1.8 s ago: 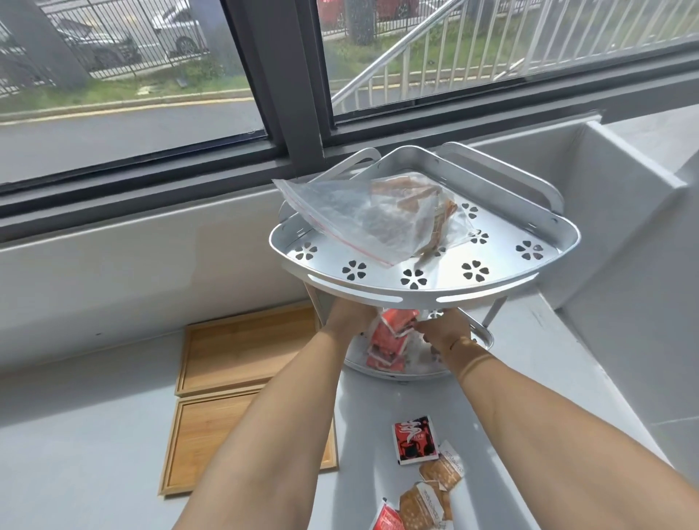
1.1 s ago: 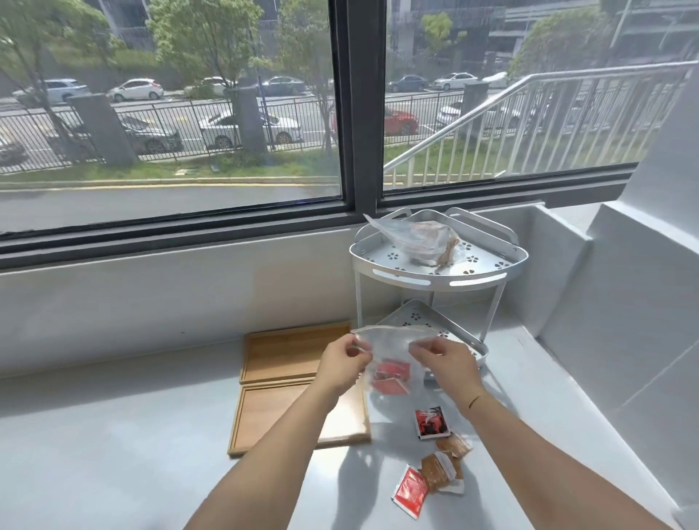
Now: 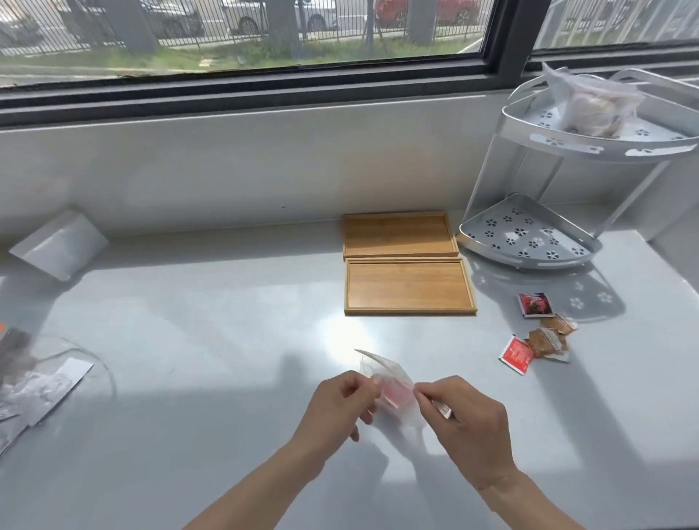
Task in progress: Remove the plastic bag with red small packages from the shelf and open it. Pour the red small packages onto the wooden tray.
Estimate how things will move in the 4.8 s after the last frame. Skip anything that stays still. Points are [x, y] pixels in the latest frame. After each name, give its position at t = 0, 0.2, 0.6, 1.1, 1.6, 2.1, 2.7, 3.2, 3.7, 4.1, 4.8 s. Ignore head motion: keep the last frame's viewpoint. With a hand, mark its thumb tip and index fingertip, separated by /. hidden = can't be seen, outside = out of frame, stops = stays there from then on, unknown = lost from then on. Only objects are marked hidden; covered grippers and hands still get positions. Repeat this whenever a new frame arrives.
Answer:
clear zip bag for red packets: [395, 396] [389, 404] [382, 399] [378, 411] [380, 406] [378, 400] [372, 402] [373, 403] [378, 388] [371, 375] [364, 314]
pile of red packets: [394, 396] [391, 407] [385, 410] hidden hidden hidden hidden hidden [376, 389] [363, 375] [372, 332]
left hand: [382, 378]/[380, 400] [389, 378]/[388, 403] [375, 389]/[373, 404] [394, 393]/[368, 402] [388, 387]/[373, 397] [387, 381]/[375, 394] [388, 375]/[369, 388] [363, 374]/[356, 384] [332, 354]/[328, 357] [350, 342]/[343, 350] [345, 347]/[355, 356]
right hand: [419, 392]/[417, 398] [408, 392]/[409, 402] [388, 384]/[384, 390] [375, 380]/[385, 397] [380, 375]/[384, 388] [380, 372]/[383, 386] [374, 380]/[375, 390] [394, 377]/[402, 383] [436, 378]/[442, 369] [400, 336]/[404, 332] [362, 285]/[360, 286]

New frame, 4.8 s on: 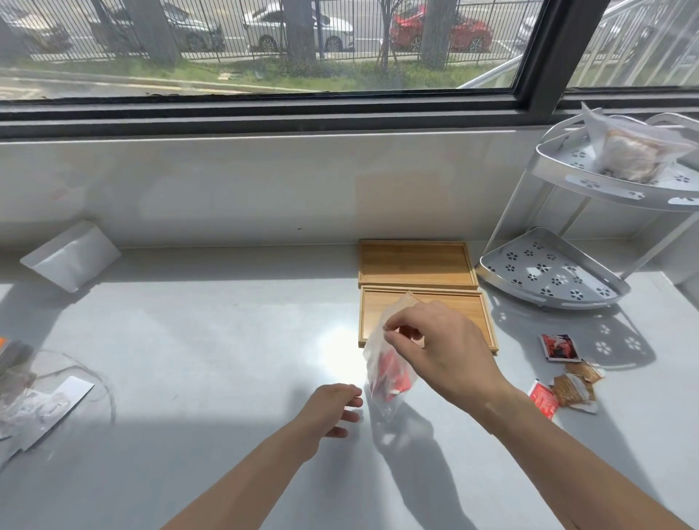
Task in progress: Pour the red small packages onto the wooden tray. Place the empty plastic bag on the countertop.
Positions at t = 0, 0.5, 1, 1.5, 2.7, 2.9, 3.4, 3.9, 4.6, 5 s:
clear zip bag for red packets: [390, 361] [400, 343] [399, 314] [401, 293] [429, 310] [469, 336] [617, 436] outside outside outside
pile of red packets: [392, 374] [383, 350] [384, 310] [400, 296] [412, 315] stops
left hand: [362, 387]/[371, 396] [358, 358]/[365, 362] [359, 286]/[364, 293] [388, 246]/[389, 255] [386, 284]/[385, 286] [427, 321]/[418, 311] [594, 403]/[591, 388] outside outside [667, 373]/[661, 353]
right hand: [389, 329]/[386, 330] [431, 304]/[429, 304] [452, 312]/[453, 316] [435, 313]/[437, 316] [478, 307]/[477, 310] [527, 354]/[544, 345] outside outside outside outside

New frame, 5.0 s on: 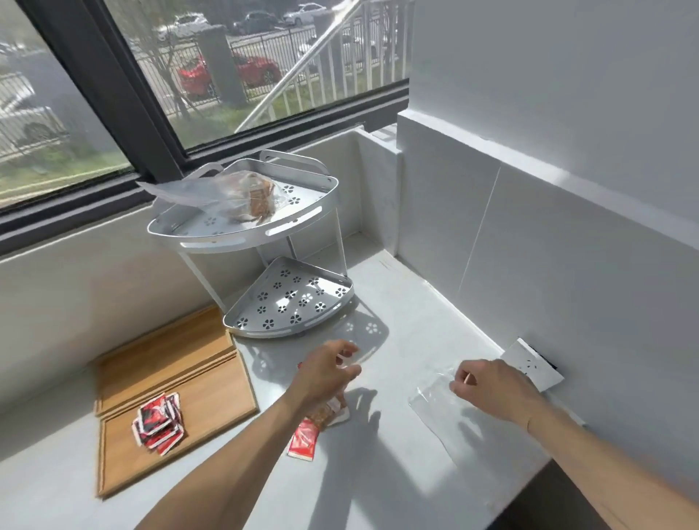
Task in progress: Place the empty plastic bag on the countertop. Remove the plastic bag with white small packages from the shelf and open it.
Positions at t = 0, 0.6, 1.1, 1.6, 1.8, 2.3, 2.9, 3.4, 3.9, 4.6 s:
clear zip bag for red packets: [470, 421] [445, 406] stops
clear zip bag for white packets: [218, 197] [218, 197] [204, 195] [211, 196] [185, 192] [112, 356] outside outside outside outside
pile of white and brown packets: [247, 199] [247, 199] [239, 202] [231, 205] [210, 210] [139, 380] outside outside outside hidden
left hand: [354, 366]/[352, 346] [165, 255]/[166, 239] [155, 204]/[160, 178] [125, 171]/[136, 173] [72, 156]/[86, 156] outside outside outside outside outside
right hand: [449, 379]/[455, 386] [260, 212]/[273, 203] [205, 212]/[207, 185] [200, 150]/[208, 159] [167, 132]/[173, 138] [97, 319]/[98, 318] outside outside outside outside

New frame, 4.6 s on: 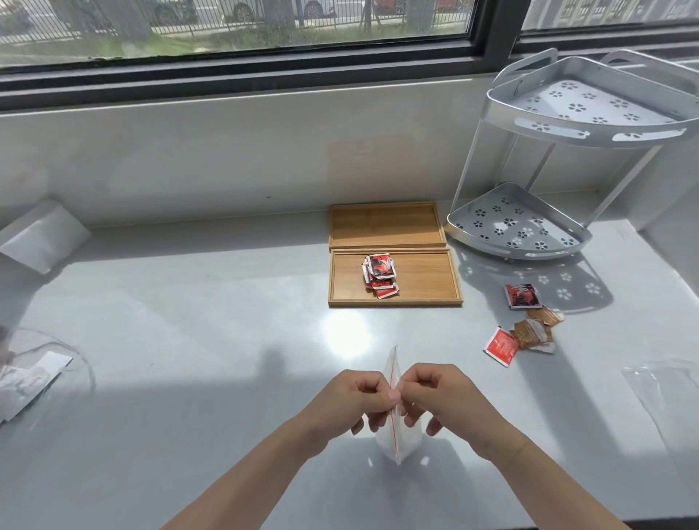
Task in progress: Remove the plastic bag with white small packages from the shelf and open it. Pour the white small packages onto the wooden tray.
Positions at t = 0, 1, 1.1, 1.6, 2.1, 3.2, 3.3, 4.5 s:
clear zip bag for white packets: [398, 413] [383, 372] [384, 367] [361, 347] [343, 290] [365, 202] [367, 202] [354, 163]
pile of white and brown packets: hidden [380, 381] [379, 374] [369, 372] [353, 321] [348, 214] [353, 214] [369, 231]
left hand: [400, 396]/[386, 409] [342, 347]/[326, 361] [344, 341]/[329, 355] [351, 319]/[344, 336] [341, 343]/[356, 346] [331, 195]/[328, 193] [334, 189]/[332, 187] [347, 115]/[345, 115]
right hand: [402, 393]/[403, 403] [438, 351]/[451, 356] [438, 341]/[449, 347] [358, 325]/[360, 326] [348, 270]/[347, 274] [406, 210]/[407, 216] [405, 216]/[406, 221] [379, 199]/[375, 203]

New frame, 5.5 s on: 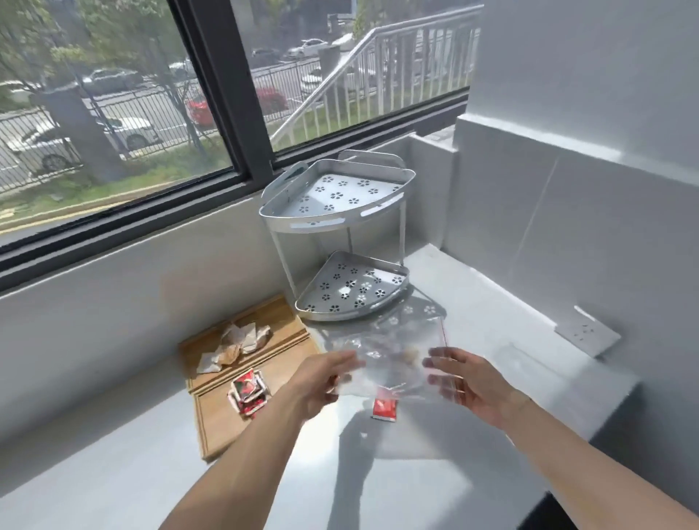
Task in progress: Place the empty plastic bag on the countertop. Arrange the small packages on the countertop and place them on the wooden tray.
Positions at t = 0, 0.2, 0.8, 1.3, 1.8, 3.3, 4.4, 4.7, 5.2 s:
clear zip bag for white packets: [390, 355] [459, 362] [562, 357] [534, 407] [519, 428] [515, 422] stops
small bunch of brown and white packets: [402, 374] [402, 374] [402, 374] [402, 374] [402, 374] [405, 372] [416, 376] [392, 385] [280, 455]
brown and white packet: [408, 353] [408, 353] [408, 353] [408, 353] [408, 353] [408, 353] [436, 353] [427, 360] [341, 406]
left hand: [356, 355]/[360, 360] [416, 346]/[415, 345] [511, 313]/[512, 311] [474, 368]/[476, 365] [466, 377]/[456, 376] [399, 377]/[388, 373] [413, 377]/[406, 374] [391, 395]/[386, 385] [280, 469]/[286, 451]
right hand: [431, 362]/[426, 355] [496, 367]/[490, 370] [608, 383]/[610, 389] [573, 462]/[574, 473] [560, 462]/[587, 498] [412, 360]/[405, 337] [445, 347]/[433, 346] [427, 358]/[432, 362] [348, 403]/[346, 399]

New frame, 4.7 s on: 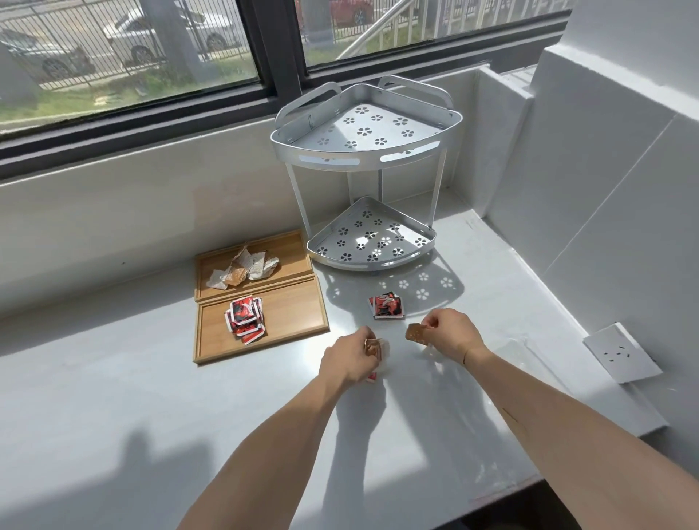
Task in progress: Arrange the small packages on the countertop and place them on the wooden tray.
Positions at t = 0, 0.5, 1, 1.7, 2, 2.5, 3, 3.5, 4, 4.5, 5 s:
small bunch of brown and white packets: [374, 349] [249, 380] [183, 369] [204, 288] [216, 279] stops
brown and white packet: [418, 333] [318, 354] [276, 336] [285, 275] [279, 264] [278, 261] [284, 262] stops
bright red packet: [371, 377] [371, 377] [371, 377] [371, 377] [371, 377] [371, 377] [371, 377] [371, 377] [371, 377] [372, 366] [364, 341]
left hand: [369, 358]/[368, 347] [245, 393]/[256, 379] [173, 381]/[183, 365] [196, 294]/[200, 290] [204, 282]/[209, 282] [207, 277]/[212, 262] [209, 303]/[211, 285] [280, 352]/[286, 333] [346, 369]/[351, 342] [366, 363]/[371, 338] [361, 335]/[364, 323]
right hand: [419, 332]/[424, 337] [325, 353]/[324, 349] [269, 333]/[277, 330] [288, 271]/[283, 267] [286, 257]/[279, 254] [284, 255]/[281, 250] [283, 282]/[285, 269] [374, 339]/[376, 330] [417, 332]/[412, 320] [397, 315]/[389, 299] [405, 310]/[398, 299]

